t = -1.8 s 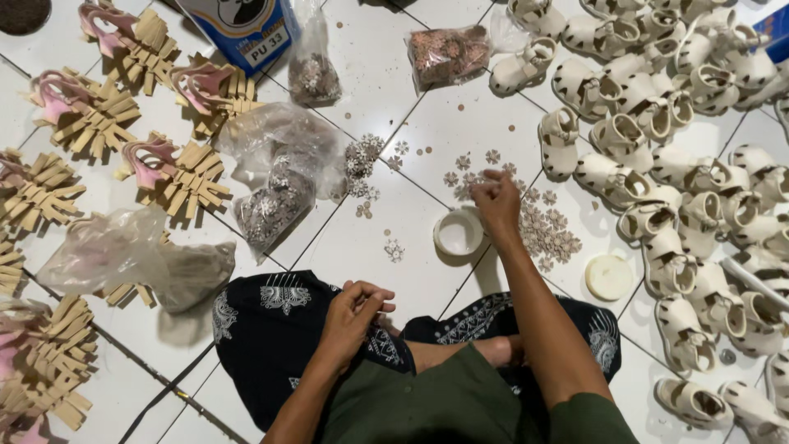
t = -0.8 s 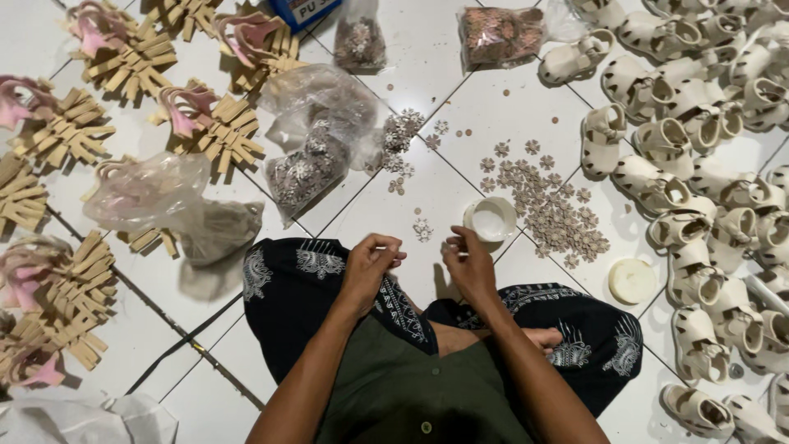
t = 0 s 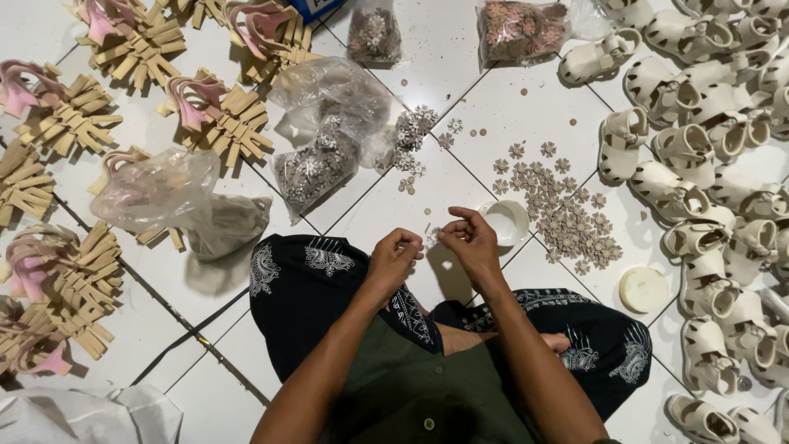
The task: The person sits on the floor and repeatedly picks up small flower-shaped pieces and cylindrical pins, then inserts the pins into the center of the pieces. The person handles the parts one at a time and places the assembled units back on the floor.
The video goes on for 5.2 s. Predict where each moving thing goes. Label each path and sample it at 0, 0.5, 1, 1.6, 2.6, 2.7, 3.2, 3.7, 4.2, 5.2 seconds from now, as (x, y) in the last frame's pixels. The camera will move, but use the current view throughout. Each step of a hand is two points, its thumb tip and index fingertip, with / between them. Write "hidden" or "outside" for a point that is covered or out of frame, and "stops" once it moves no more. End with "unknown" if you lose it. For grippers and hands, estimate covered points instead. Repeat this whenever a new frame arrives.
small beige flower-shaped piece: (432, 234) (432, 250) (427, 252) (448, 256) (452, 263) (448, 261) (413, 250) (395, 240) (418, 246) (462, 266)
tiny round tan center piece: (428, 211) (428, 211) (428, 211) (428, 211) (428, 211) (428, 211) (428, 211) (427, 197) (451, 236) (489, 267)
left hand: (419, 242)/(421, 245) (424, 245)/(431, 248) (418, 251)/(421, 250) (436, 251)/(445, 249) (440, 255)/(450, 254) (435, 253)/(446, 253) (400, 247)/(411, 249) (383, 240)/(396, 241) (402, 244)/(414, 247) (446, 259)/(456, 256)
right hand: (441, 235)/(450, 210) (487, 246)/(500, 223) (483, 245)/(502, 234) (462, 282)/(460, 261) (470, 284)/(468, 266) (481, 284)/(482, 267) (453, 242)/(462, 220) (430, 207)/(428, 191) (458, 233)/(468, 211) (495, 272)/(514, 242)

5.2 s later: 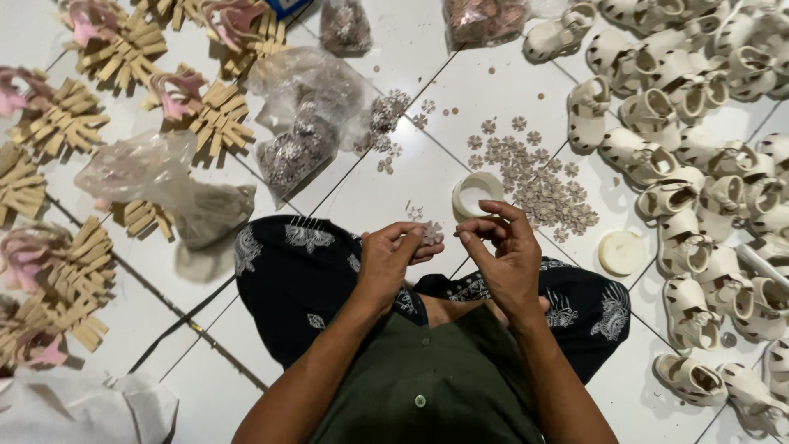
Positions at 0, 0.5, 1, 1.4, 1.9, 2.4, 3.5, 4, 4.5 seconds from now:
small beige flower-shaped piece: (432, 232) (431, 236) (436, 241) (439, 246) (446, 250) (446, 249) (448, 257) (562, 191) hidden
tiny round tan center piece: (457, 231) (430, 232) (434, 238) (437, 244) (446, 249) (447, 248) (455, 253) hidden hidden
left hand: (418, 229)/(430, 228) (426, 232)/(437, 230) (425, 236)/(440, 237) (424, 237)/(440, 244) (440, 250)/(448, 250) (432, 241)/(444, 246) (426, 233)/(449, 250) (421, 239)/(430, 239) (408, 240)/(411, 237)
right hand: (464, 236)/(480, 205) (444, 239)/(462, 214) (448, 235)/(461, 206) (452, 237)/(466, 209) (458, 241)/(467, 215) (465, 240)/(471, 218) (459, 249)/(473, 221) (570, 174)/(588, 165) (580, 204)/(601, 194)

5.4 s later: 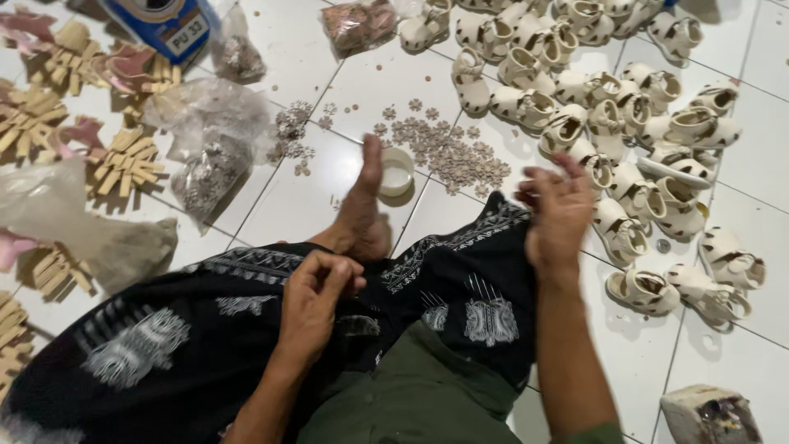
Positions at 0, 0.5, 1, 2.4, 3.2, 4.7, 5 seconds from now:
small beige flower-shaped piece: (340, 210) (340, 210) (342, 201) (320, 214) (328, 194) (298, 222) (286, 223)
left hand: (344, 264)/(350, 270) (298, 213)/(316, 225) (276, 240)/(291, 243) (316, 209)/(320, 213) (324, 199)/(336, 199) (283, 220)/(300, 223) (273, 221)/(291, 223)
right hand: (539, 171)/(553, 154) (444, 197)/(455, 161) (340, 207)/(341, 180) (389, 206)/(405, 198) (342, 210)/(322, 182) (317, 176)/(314, 155) (310, 175)/(298, 161)

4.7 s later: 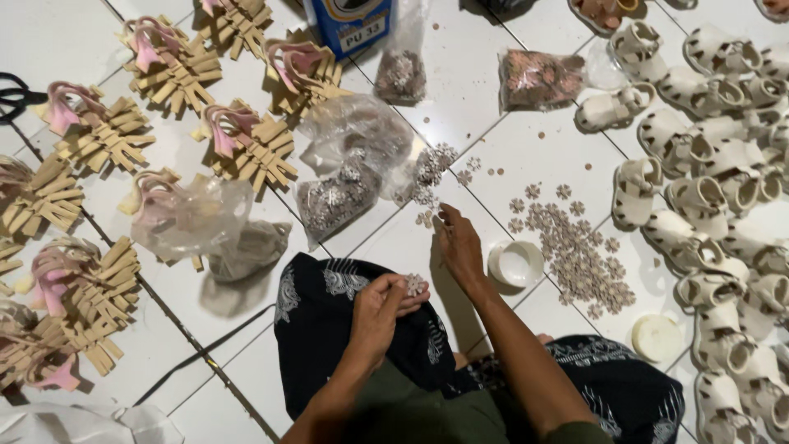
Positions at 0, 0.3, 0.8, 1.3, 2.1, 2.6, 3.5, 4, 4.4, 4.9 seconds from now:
small beige flower-shaped piece: (414, 285) (402, 281) (410, 285) (430, 276) (447, 281) (442, 267) (457, 285) (461, 300) (459, 301) (464, 307)
tiny round tan center piece: hidden (426, 210) (443, 228) (464, 256) (459, 275) (469, 280) (457, 284) (463, 298) (459, 301) (464, 307)
left hand: (403, 281)/(415, 285) (392, 278)/(406, 282) (399, 280)/(411, 285) (420, 272)/(432, 275) (435, 272)/(446, 284) (431, 269)/(442, 268) (445, 283)/(458, 284) (459, 299)/(464, 297) (441, 287)/(462, 298) (449, 297)/(463, 304)
right hand: (438, 225)/(443, 204) (430, 220)/(425, 203) (457, 245)/(444, 219) (473, 261)/(482, 244) (462, 280)/(469, 255) (478, 284)/(494, 260) (479, 282)/(490, 260) (472, 293)/(486, 269) (484, 293)/(491, 270) (482, 295)/(486, 270)

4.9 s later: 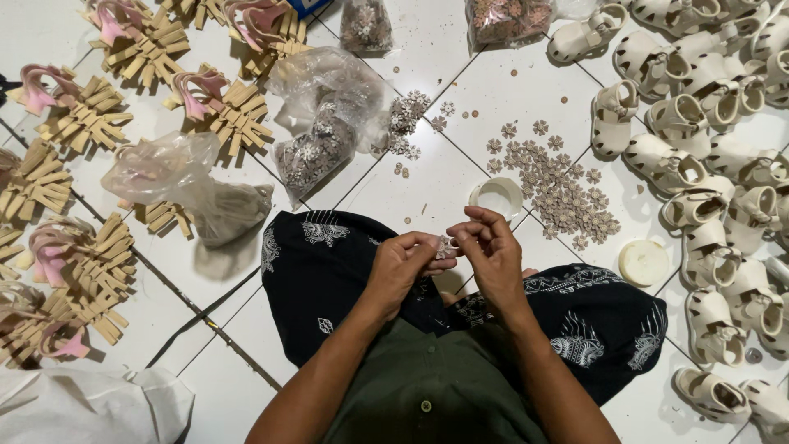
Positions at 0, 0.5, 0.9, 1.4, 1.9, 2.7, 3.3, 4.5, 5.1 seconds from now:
small beige flower-shaped piece: (445, 247) (450, 262) (456, 265) (553, 174) hidden hidden hidden hidden hidden
tiny round tan center piece: (445, 247) (450, 262) hidden hidden hidden hidden hidden hidden hidden
left hand: (428, 238)/(445, 245) (444, 258)/(447, 256) (457, 267)/(456, 255) (441, 259)/(435, 235) (390, 226)/(393, 224) (378, 229)/(388, 239) (419, 233)/(422, 224) (413, 230)/(419, 228) (429, 230)/(438, 230)
right hand: (461, 232)/(465, 210) (461, 254)/(466, 230) (470, 259)/(476, 235) (553, 166)/(569, 152) (531, 186)/(546, 167) (418, 162)/(422, 136) (430, 234)/(431, 210) (485, 230)/(498, 226) (447, 254)/(439, 228)

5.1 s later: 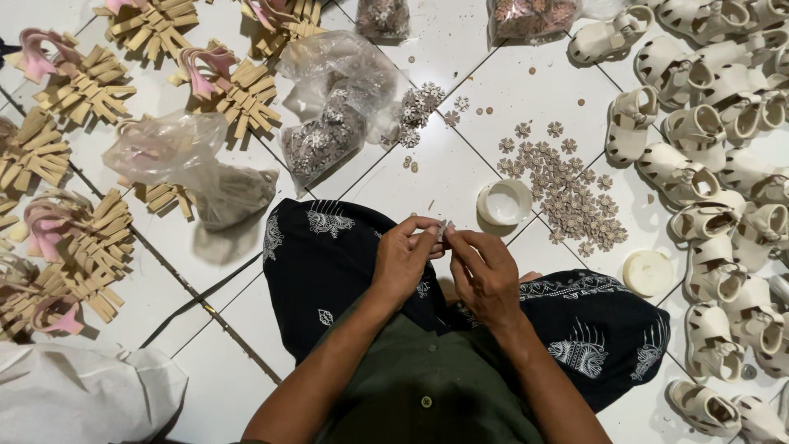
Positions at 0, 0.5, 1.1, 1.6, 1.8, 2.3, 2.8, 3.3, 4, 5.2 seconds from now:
small beige flower-shaped piece: (441, 231) (445, 232) (420, 228) (374, 224) (379, 224) (419, 224) (442, 226) (444, 229) (452, 242) (453, 248)
tiny round tan center piece: hidden hidden hidden (416, 167) (427, 177) (463, 212) (449, 227) (444, 229) (452, 242) hidden
left hand: (436, 228)/(445, 228) (437, 231)/(447, 229) (410, 226)/(418, 224) (361, 225)/(371, 224) (367, 223)/(376, 222) (408, 221)/(418, 221) (430, 223)/(440, 222) (431, 226)/(444, 228) (445, 238)/(451, 240) (449, 248)/(453, 252)
right hand: (454, 254)/(449, 228) (454, 256)/(448, 231) (475, 235)/(486, 212) (416, 176)/(419, 155) (429, 179)/(432, 166) (475, 206)/(480, 190) (458, 233)/(476, 203) (479, 222)/(490, 198) (461, 234)/(472, 208) (462, 246)/(471, 220)

